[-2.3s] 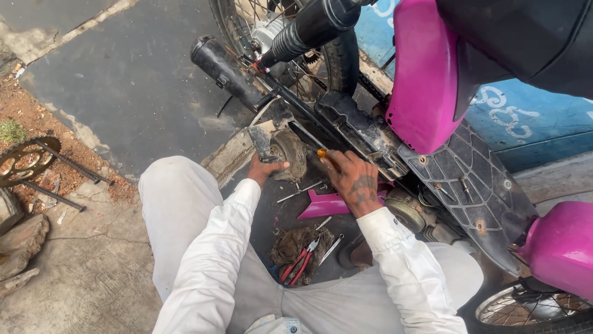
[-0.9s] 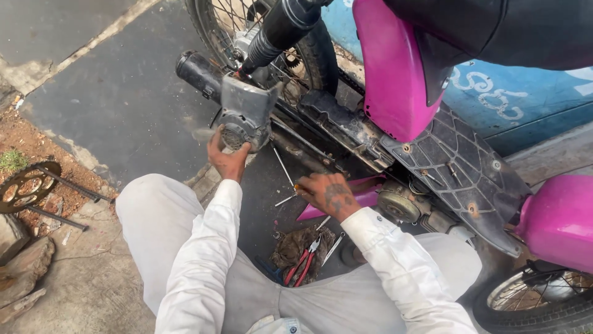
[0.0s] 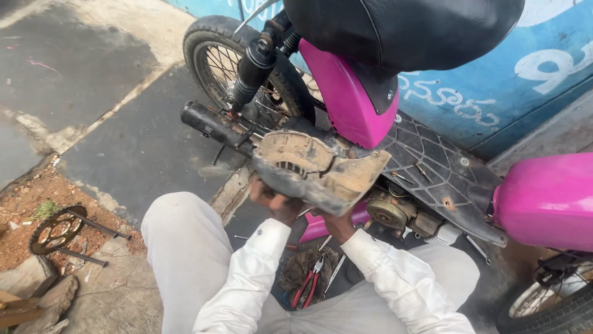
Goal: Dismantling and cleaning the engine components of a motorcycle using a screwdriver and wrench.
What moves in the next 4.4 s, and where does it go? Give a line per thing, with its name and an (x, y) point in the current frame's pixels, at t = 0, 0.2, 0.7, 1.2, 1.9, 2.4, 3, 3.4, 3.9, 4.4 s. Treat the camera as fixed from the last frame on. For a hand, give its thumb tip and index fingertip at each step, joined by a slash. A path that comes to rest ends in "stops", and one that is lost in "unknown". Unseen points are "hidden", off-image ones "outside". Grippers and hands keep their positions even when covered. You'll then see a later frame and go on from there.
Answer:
dark grey engine fan cover: (315, 172) (351, 172) (530, 226) (423, 271) (406, 270) stops
dirty brown rag: (304, 274) (304, 274) hidden hidden hidden hidden hidden (322, 265) outside (434, 240)
red-handled pliers: (309, 282) (309, 282) (309, 282) (309, 282) hidden hidden hidden (330, 290) (346, 286) (346, 286)
left hand: (299, 189)/(286, 182) (332, 187)/(330, 202) (380, 190)/(378, 189) (380, 232)/(359, 204) (378, 241)/(364, 221) (368, 238)/(358, 209) (376, 250)/(365, 229) (422, 227)/(418, 182) (573, 209)/outside (422, 254)/(418, 205)
right hand: (312, 208)/(325, 186) (342, 204)/(355, 185) (522, 256)/(525, 218) (419, 265)/(430, 278) (307, 303)/(302, 284) (312, 306)/(307, 296) (304, 271)/(301, 263) (330, 270)/(326, 266) outside (460, 234)/(456, 218)

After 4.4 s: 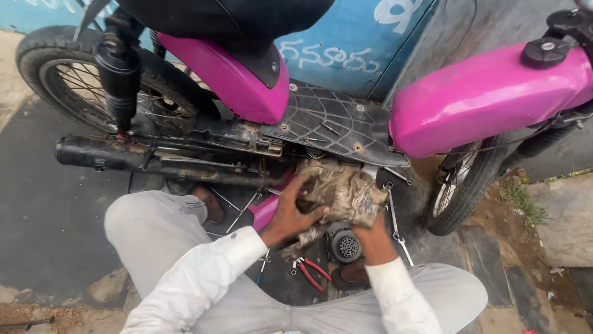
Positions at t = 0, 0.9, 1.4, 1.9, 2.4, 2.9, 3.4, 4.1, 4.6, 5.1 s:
dirty brown rag: (335, 195) (312, 194) (308, 195) (316, 202) (336, 224) (333, 210) (331, 217) (346, 205) (316, 193) (316, 196)
left hand: (329, 211)/(314, 171) (294, 182)/(310, 192) (295, 183)/(312, 192) (310, 192)/(305, 178) (326, 212)/(317, 193) (329, 237)/(317, 218) (319, 239)/(323, 242) (304, 188)/(308, 184) (280, 184)/(269, 179) (290, 198)/(276, 188)
right hand: (361, 180)/(353, 169) (325, 213)/(328, 211) (309, 216)/(318, 199) (336, 214)/(328, 212) (333, 223)/(319, 214) (357, 200)/(343, 193) (341, 204)/(339, 199) (344, 199)/(353, 199) (308, 179)/(313, 180) (336, 195)/(331, 190)

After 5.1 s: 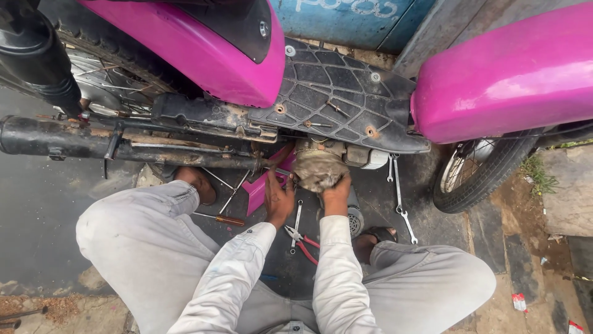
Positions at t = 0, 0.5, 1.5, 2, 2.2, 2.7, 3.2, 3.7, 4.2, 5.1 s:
dirty brown rag: (319, 169) (323, 183) (337, 183) (325, 182) (418, 182) (359, 176) (375, 163) (372, 162) (388, 167) (312, 179)
right hand: (342, 167)/(336, 162) (311, 174)/(314, 170) (351, 177)/(351, 174) (337, 180)/(334, 184) (393, 169)/(398, 170) (332, 170)/(333, 175) (365, 162)/(371, 160) (362, 160)/(364, 160) (371, 159)/(374, 159) (326, 172)/(317, 165)

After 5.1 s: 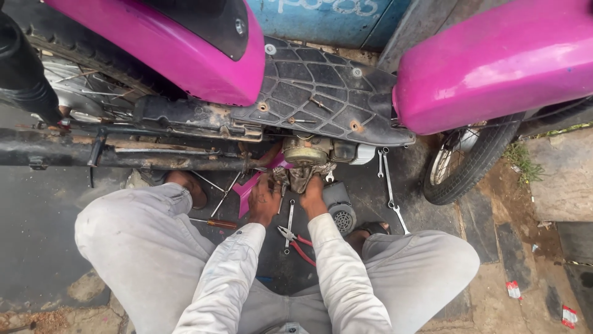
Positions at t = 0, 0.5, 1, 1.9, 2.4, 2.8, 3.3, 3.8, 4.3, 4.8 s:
dirty brown rag: (302, 175) (304, 162) (345, 184) (341, 161) (338, 185) (321, 175) (311, 175) (290, 169) (319, 209) (281, 225)
left hand: (278, 183)/(270, 172) (279, 184)/(272, 179) (292, 198)/(282, 189) (295, 228)/(290, 214) (300, 230)/(293, 217) (288, 228)/(284, 217) (291, 227)/(288, 215) (293, 228)/(290, 213) (285, 220)/(279, 209) (265, 196)/(256, 186)
right hand: (315, 168)/(306, 161) (302, 171)/(305, 171) (340, 183)/(341, 175) (325, 171)/(324, 171) (366, 166)/(366, 166) (310, 180)/(312, 175) (318, 170)/(320, 166) (290, 166)/(290, 161) (328, 192)/(327, 189) (284, 233)/(290, 211)

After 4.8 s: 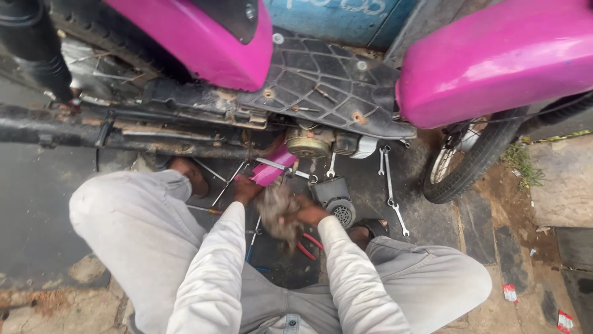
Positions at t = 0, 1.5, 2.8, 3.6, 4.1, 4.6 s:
dark grey engine fan cover: (335, 202) (331, 183) (317, 143) (321, 136) (327, 139) (331, 140)
dirty brown rag: (279, 213) (299, 233) stops
left hand: (265, 185)/(256, 174) (291, 134)/(292, 144) (313, 156)/(293, 141) (313, 162)/(294, 141) (311, 158)/(293, 137) (310, 158)/(290, 134)
right hand: (282, 221)/(289, 200) (336, 184)/(335, 186) (325, 166)/(319, 165) (328, 163)/(321, 158) (328, 160)/(315, 157) (362, 154)/(342, 154)

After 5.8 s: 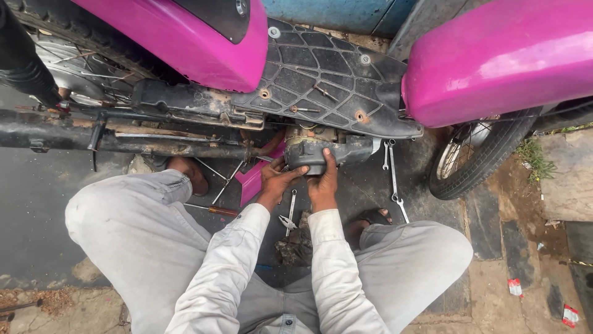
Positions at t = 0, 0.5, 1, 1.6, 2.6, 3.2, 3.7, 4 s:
left hand: (305, 170)/(293, 157) (304, 166)/(289, 162) (307, 163)/(284, 162) (299, 153)/(270, 148) (305, 147)/(290, 138) (304, 147)/(293, 138) (308, 146)/(288, 143) (300, 145)/(291, 139)
right hand: (328, 152)/(325, 148) (327, 156)/(315, 160) (314, 150)/(309, 151) (317, 159)/(311, 161) (335, 164)/(324, 157) (305, 165)/(318, 158) (309, 163)/(319, 156) (318, 162)/(314, 157)

